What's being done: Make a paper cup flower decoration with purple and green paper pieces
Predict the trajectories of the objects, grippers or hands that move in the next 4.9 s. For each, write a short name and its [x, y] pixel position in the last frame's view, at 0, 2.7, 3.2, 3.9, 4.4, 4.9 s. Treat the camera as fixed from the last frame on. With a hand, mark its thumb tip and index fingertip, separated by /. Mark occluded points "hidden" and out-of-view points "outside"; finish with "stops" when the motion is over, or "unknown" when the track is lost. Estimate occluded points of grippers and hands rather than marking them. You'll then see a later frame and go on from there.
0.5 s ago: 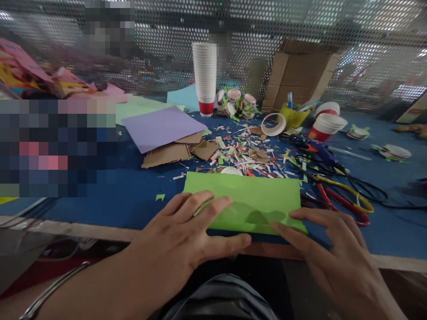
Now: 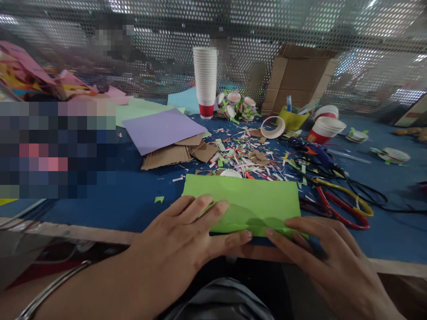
green paper sheet: [240, 204] [240, 206] [242, 208] [261, 187] [214, 210] [227, 210]
right hand: [306, 245]/[270, 234] [314, 230]/[306, 216] [310, 224]/[304, 213] [334, 205]/[333, 199] [313, 212]/[308, 206] [325, 225]/[318, 220]

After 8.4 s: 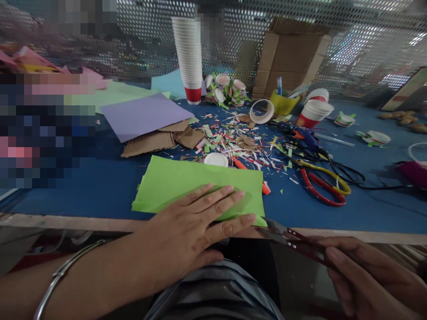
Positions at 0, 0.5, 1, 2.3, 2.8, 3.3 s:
left hand: [225, 255]/[255, 219] [224, 259]/[254, 220] [220, 262]/[255, 222] [217, 278]/[254, 220] [218, 275]/[253, 219] [229, 228]/[244, 204]

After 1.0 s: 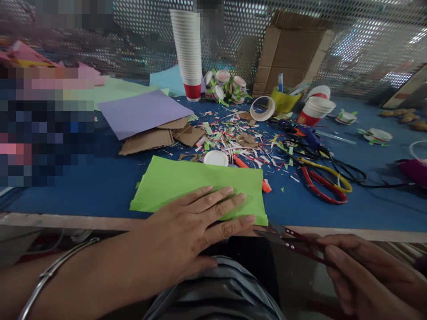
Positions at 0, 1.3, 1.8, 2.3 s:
left hand: [220, 260]/[255, 221] [218, 277]/[255, 218] [218, 274]/[253, 218] [229, 227]/[244, 202]

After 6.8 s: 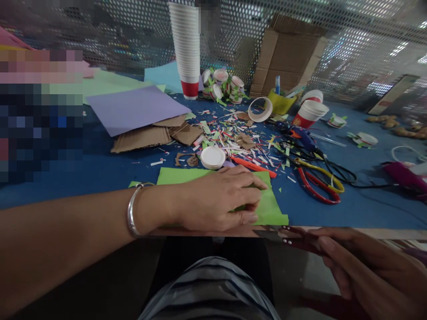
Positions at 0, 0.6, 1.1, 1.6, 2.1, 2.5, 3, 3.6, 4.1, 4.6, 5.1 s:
green paper sheet: [217, 196] [217, 195] [217, 195] [217, 196] [219, 197] [218, 197] [233, 195] stops
red-handled thread snips: [292, 236] [282, 236] [272, 235] [273, 237] [264, 236] [270, 236] [285, 235] [287, 233] [285, 236] [278, 236] [269, 236]
left hand: [258, 217]/[248, 216] [258, 220]/[244, 215] [260, 219]/[245, 214] [259, 218]/[247, 213] [260, 221]/[249, 214] [262, 225]/[248, 214] [278, 219]/[265, 214] [244, 219]/[258, 193] [243, 219]/[261, 196] [242, 221]/[260, 198] [242, 224]/[262, 201]
right hand: [321, 237]/[308, 236] [312, 239]/[301, 235] [301, 237]/[294, 234] [302, 240]/[293, 234] [292, 241]/[288, 236] [300, 240]/[291, 233] [321, 242]/[309, 236] [321, 238]/[311, 237] [318, 241]/[308, 236] [311, 240]/[300, 233] [297, 243]/[288, 233]

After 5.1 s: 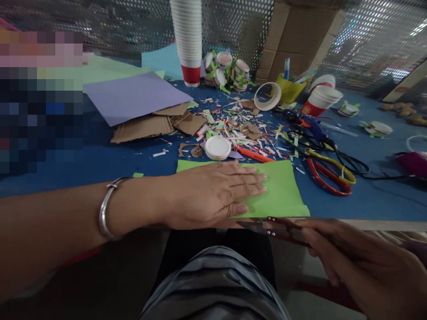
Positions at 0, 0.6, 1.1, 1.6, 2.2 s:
red-handled thread snips: [276, 228] [261, 228] [248, 229] [244, 228] [253, 232]
left hand: [250, 215]/[269, 192] [250, 212]/[267, 191] [251, 213]/[268, 191] [235, 204]/[254, 178] [228, 220]/[246, 188]
right hand: [306, 234]/[296, 225] [293, 233]/[282, 226] [279, 233]/[268, 227] [277, 232]/[264, 226] [285, 237]/[271, 230]

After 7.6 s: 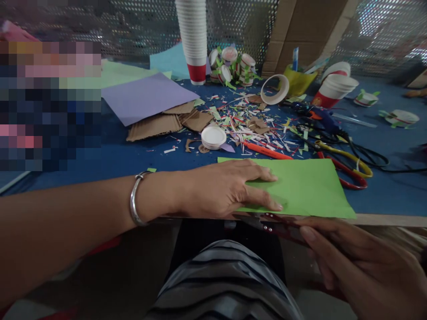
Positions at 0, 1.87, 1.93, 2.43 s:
green paper sheet: [284, 187] [281, 184] [280, 184] [275, 182]
red-handled thread snips: [272, 223] [368, 188] [359, 180] [327, 167]
narrow green paper strip: hidden [295, 207] [294, 208] [252, 127]
left hand: [261, 216]/[280, 211] [271, 209]/[270, 202] [274, 209]/[271, 206] [260, 124]/[252, 121]
right hand: [303, 227]/[296, 223] [405, 219]/[406, 215] [396, 191]/[398, 191] [338, 169]/[338, 170]

